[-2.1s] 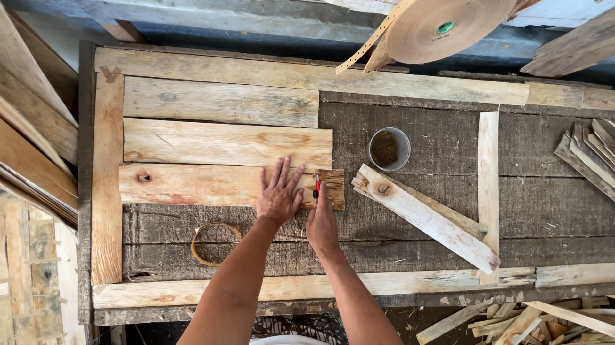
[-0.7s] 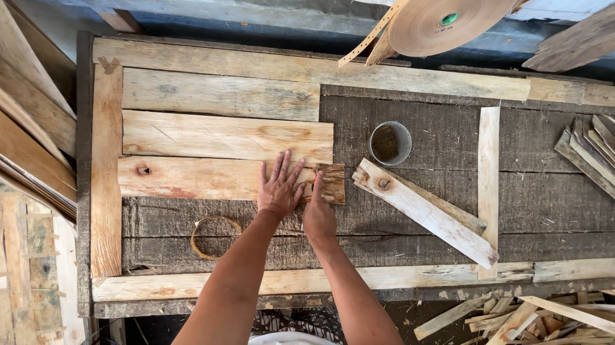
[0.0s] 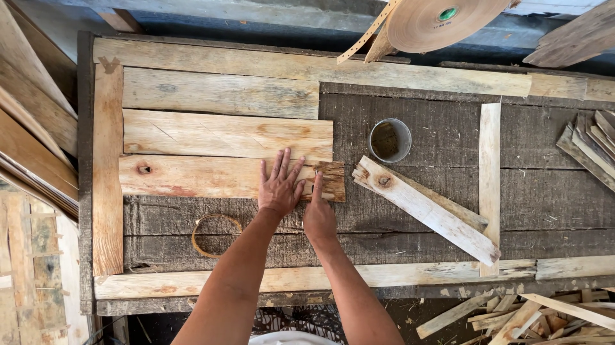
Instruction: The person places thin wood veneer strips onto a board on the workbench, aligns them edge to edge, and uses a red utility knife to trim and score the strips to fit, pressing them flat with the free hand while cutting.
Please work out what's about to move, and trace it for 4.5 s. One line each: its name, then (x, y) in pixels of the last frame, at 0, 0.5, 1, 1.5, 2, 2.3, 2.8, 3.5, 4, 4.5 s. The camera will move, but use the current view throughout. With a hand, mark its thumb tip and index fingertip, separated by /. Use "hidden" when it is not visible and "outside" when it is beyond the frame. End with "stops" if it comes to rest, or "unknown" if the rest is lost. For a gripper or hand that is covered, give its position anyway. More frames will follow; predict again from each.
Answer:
red utility knife: hidden hidden hidden hidden (321, 211) (319, 180) (316, 180) (316, 180) (315, 180) hidden
right hand: (311, 201)/(325, 174) (309, 206)/(324, 178) (309, 213)/(324, 183) (310, 226)/(324, 194) (318, 229)/(333, 205) (313, 198)/(331, 171) (311, 197)/(327, 171) stops

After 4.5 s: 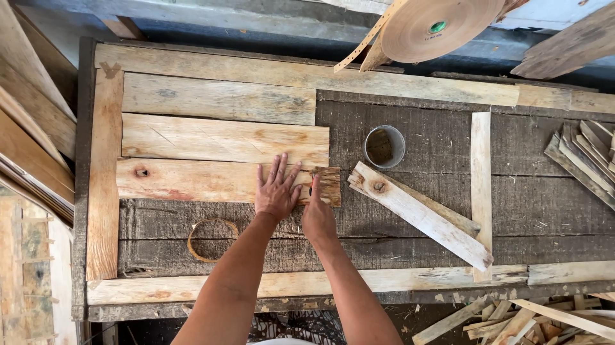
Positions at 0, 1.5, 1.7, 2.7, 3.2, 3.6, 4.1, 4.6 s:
red utility knife: hidden (313, 185) (315, 185) (315, 210) (315, 222) (315, 188) stops
right hand: (307, 201)/(323, 174) (310, 201)/(325, 177) (310, 200)/(326, 177) (309, 221)/(322, 189) (312, 238)/(326, 213) (311, 203)/(326, 179) stops

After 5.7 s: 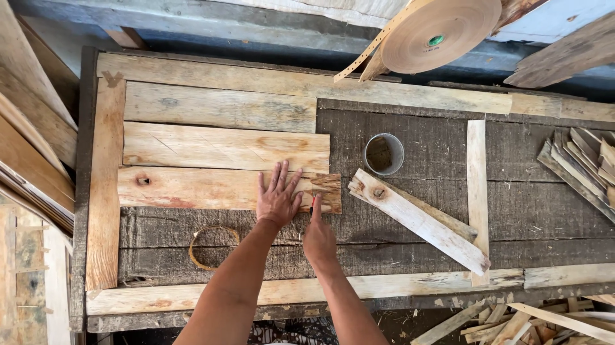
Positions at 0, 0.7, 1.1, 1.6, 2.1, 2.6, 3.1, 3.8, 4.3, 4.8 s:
red utility knife: hidden hidden (312, 228) (361, 209) (365, 214) stops
right hand: (311, 225)/(325, 193) (309, 239)/(323, 211) (310, 250)/(322, 221) (357, 218)/(359, 218) (338, 194)/(348, 181) (343, 181)/(342, 176) (338, 177)/(334, 182) (334, 187)/(341, 187) (315, 199)/(333, 195) (317, 197)/(336, 191)

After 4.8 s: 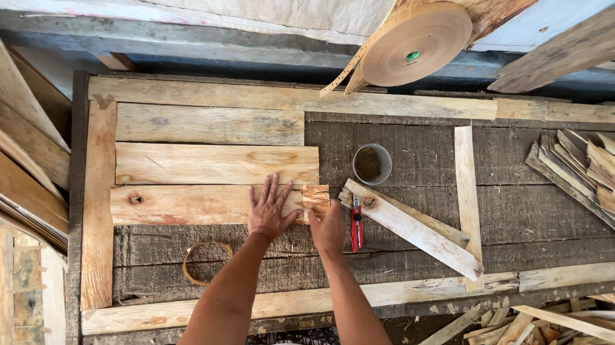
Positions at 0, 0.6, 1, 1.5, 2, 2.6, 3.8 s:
red utility knife: (357, 224) (357, 224) (357, 224) (357, 224) (357, 224) (357, 224) (308, 206)
small dark-streaked veneer piece: (316, 203) (317, 204) (322, 206) (319, 184) (288, 105) hidden hidden
right hand: (308, 210)/(327, 203) (327, 189)/(325, 191) (338, 193)/(336, 193) (339, 182)/(337, 184) (306, 111)/(305, 113) (329, 176)/(328, 169) (307, 219)/(318, 202)

